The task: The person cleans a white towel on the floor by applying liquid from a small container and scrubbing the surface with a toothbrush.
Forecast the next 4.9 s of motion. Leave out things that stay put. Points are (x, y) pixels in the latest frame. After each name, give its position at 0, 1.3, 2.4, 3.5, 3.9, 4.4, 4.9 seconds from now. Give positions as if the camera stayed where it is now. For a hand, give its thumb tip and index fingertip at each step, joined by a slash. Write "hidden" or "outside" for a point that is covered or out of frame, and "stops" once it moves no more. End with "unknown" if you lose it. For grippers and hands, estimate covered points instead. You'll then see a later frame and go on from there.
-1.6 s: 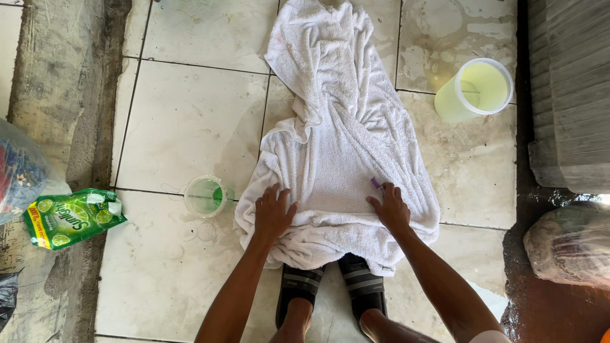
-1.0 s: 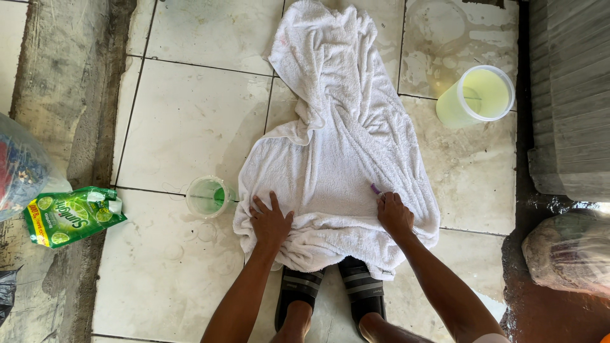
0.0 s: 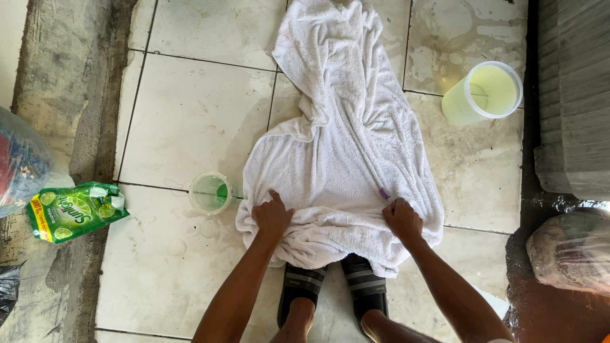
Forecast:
purple and clear toothbrush: (386, 196) (369, 194) (355, 212) (366, 202) (365, 203) (358, 194) (340, 193)
left hand: (294, 207)/(272, 191) (309, 207)/(295, 182) (314, 228)/(306, 198) (312, 226)/(301, 188) (309, 226)/(298, 192) (315, 220)/(302, 192) (308, 206)/(307, 182)
right hand: (389, 207)/(394, 210) (367, 202)/(373, 194) (358, 218)/(357, 218) (363, 208)/(366, 204) (366, 208)/(368, 207) (359, 203)/(359, 195) (350, 204)/(341, 193)

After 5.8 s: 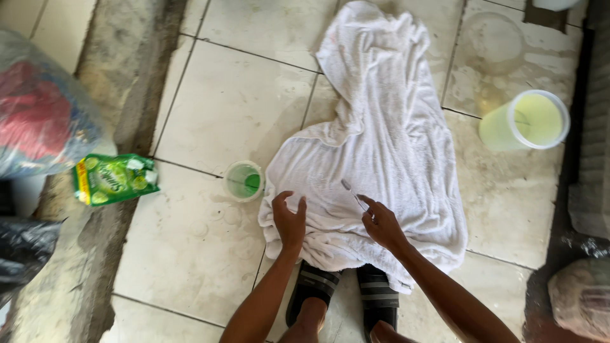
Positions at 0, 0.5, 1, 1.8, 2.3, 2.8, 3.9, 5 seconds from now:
purple and clear toothbrush: (356, 197) (289, 192) (302, 199) (381, 197) (388, 196) (378, 213) (382, 206) (377, 196)
small clear cup of green soap: (245, 181) (251, 178) (297, 195) (313, 191) (321, 192) (316, 190) (319, 195) (326, 193)
left hand: (306, 199)/(293, 192) (265, 185)/(223, 172) (304, 197)/(293, 185) (325, 199)/(300, 174) (335, 203)/(311, 175) (330, 199)/(303, 172) (336, 203)/(307, 177) (342, 206)/(314, 180)
right hand: (366, 214)/(358, 198) (309, 206)/(300, 192) (308, 208)/(307, 201) (397, 206)/(391, 198) (398, 213)/(392, 203) (397, 217)/(390, 206) (391, 214)/(385, 210) (393, 205)/(386, 199)

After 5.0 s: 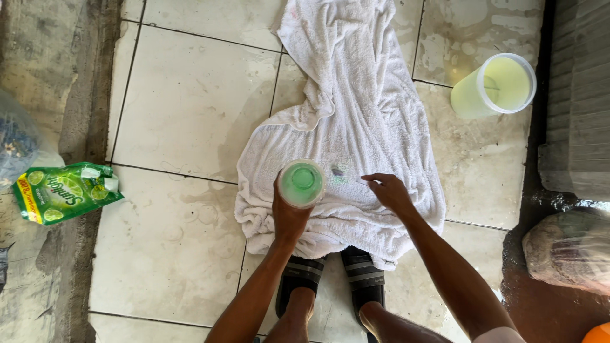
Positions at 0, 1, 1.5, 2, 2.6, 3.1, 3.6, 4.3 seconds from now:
small clear cup of green soap: (301, 183) (303, 183) (302, 185) (301, 187) (286, 176) (279, 176) (283, 171) (289, 150)
left hand: (318, 194)/(286, 170) (322, 196)/(290, 170) (323, 196)/(289, 168) (321, 199)/(287, 171) (306, 193)/(272, 166) (299, 190)/(267, 166) (300, 185)/(269, 158) (303, 165)/(271, 138)
right hand: (372, 186)/(365, 181) (373, 186)/(366, 183) (371, 189)/(365, 188) (368, 198)/(363, 188) (370, 209)/(366, 194) (364, 205)/(362, 192) (374, 183)/(369, 179) (373, 190)/(369, 185)

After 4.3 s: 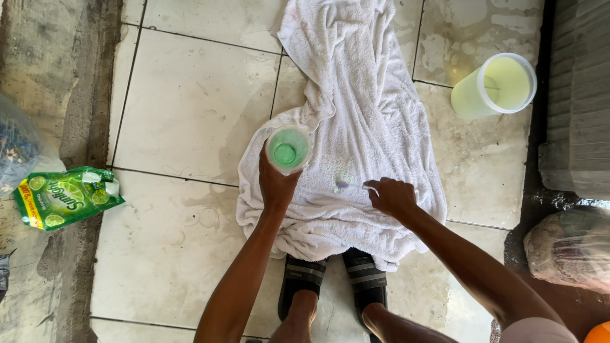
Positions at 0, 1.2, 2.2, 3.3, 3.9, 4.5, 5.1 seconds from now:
purple and clear toothbrush: (358, 187) (358, 179) (363, 174) (350, 188) (354, 178) (349, 192) (347, 196)
small clear cup of green soap: (287, 151) (290, 155) (291, 157) stops
right hand: (371, 190)/(367, 185) (371, 195)/(369, 185) (369, 196)/(370, 188) (361, 215)/(359, 195) (366, 207)/(364, 187) (359, 207)/(359, 194) (361, 203)/(358, 193)

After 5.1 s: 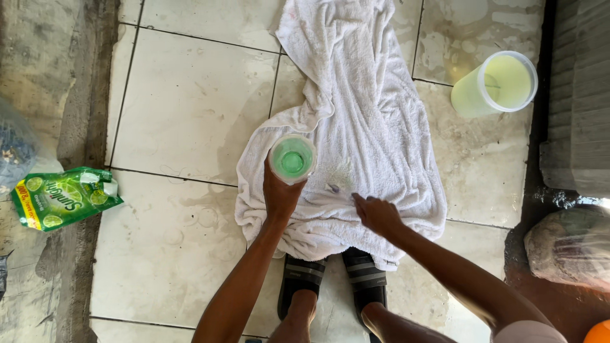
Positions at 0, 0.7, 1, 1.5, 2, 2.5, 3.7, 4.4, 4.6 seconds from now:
purple and clear toothbrush: (346, 195) (358, 174) (358, 174) (335, 187) (352, 181) (351, 187) (347, 188) (345, 190) (349, 175)
right hand: (360, 203)/(357, 193) (364, 184)/(361, 176) (365, 188)/(361, 181) (350, 193)/(349, 184) (363, 199)/(352, 184) (365, 210)/(357, 189) (359, 205)/(350, 186) (355, 213)/(347, 190) (359, 203)/(352, 179)

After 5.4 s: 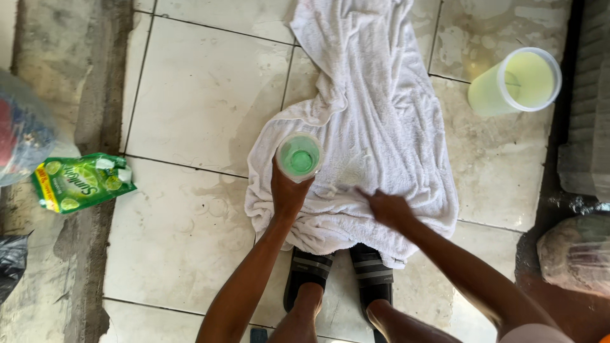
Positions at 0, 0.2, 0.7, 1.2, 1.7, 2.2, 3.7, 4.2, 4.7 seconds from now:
purple and clear toothbrush: (357, 192) (370, 190) (373, 173) (366, 176) (371, 175) (342, 182) (352, 196) (375, 173) (371, 181)
small clear cup of green soap: (299, 156) (297, 160) (275, 159) (288, 161) (232, 153) (219, 159) (214, 167) stops
left hand: (310, 174)/(282, 145) (310, 176)/(281, 148) (296, 169)/(263, 149) (310, 172)/(278, 150) (259, 159)/(221, 149) (239, 165)/(202, 158) (314, 208)/(308, 199) (312, 206)/(303, 216) (313, 210)/(303, 220)
right hand: (373, 203)/(357, 184) (376, 201)/(364, 182) (375, 190)/(370, 179) (377, 196)/(366, 180) (379, 192)/(372, 176) (351, 201)/(341, 186) (366, 203)/(357, 189) (375, 197)/(366, 178) (376, 197)/(367, 184)

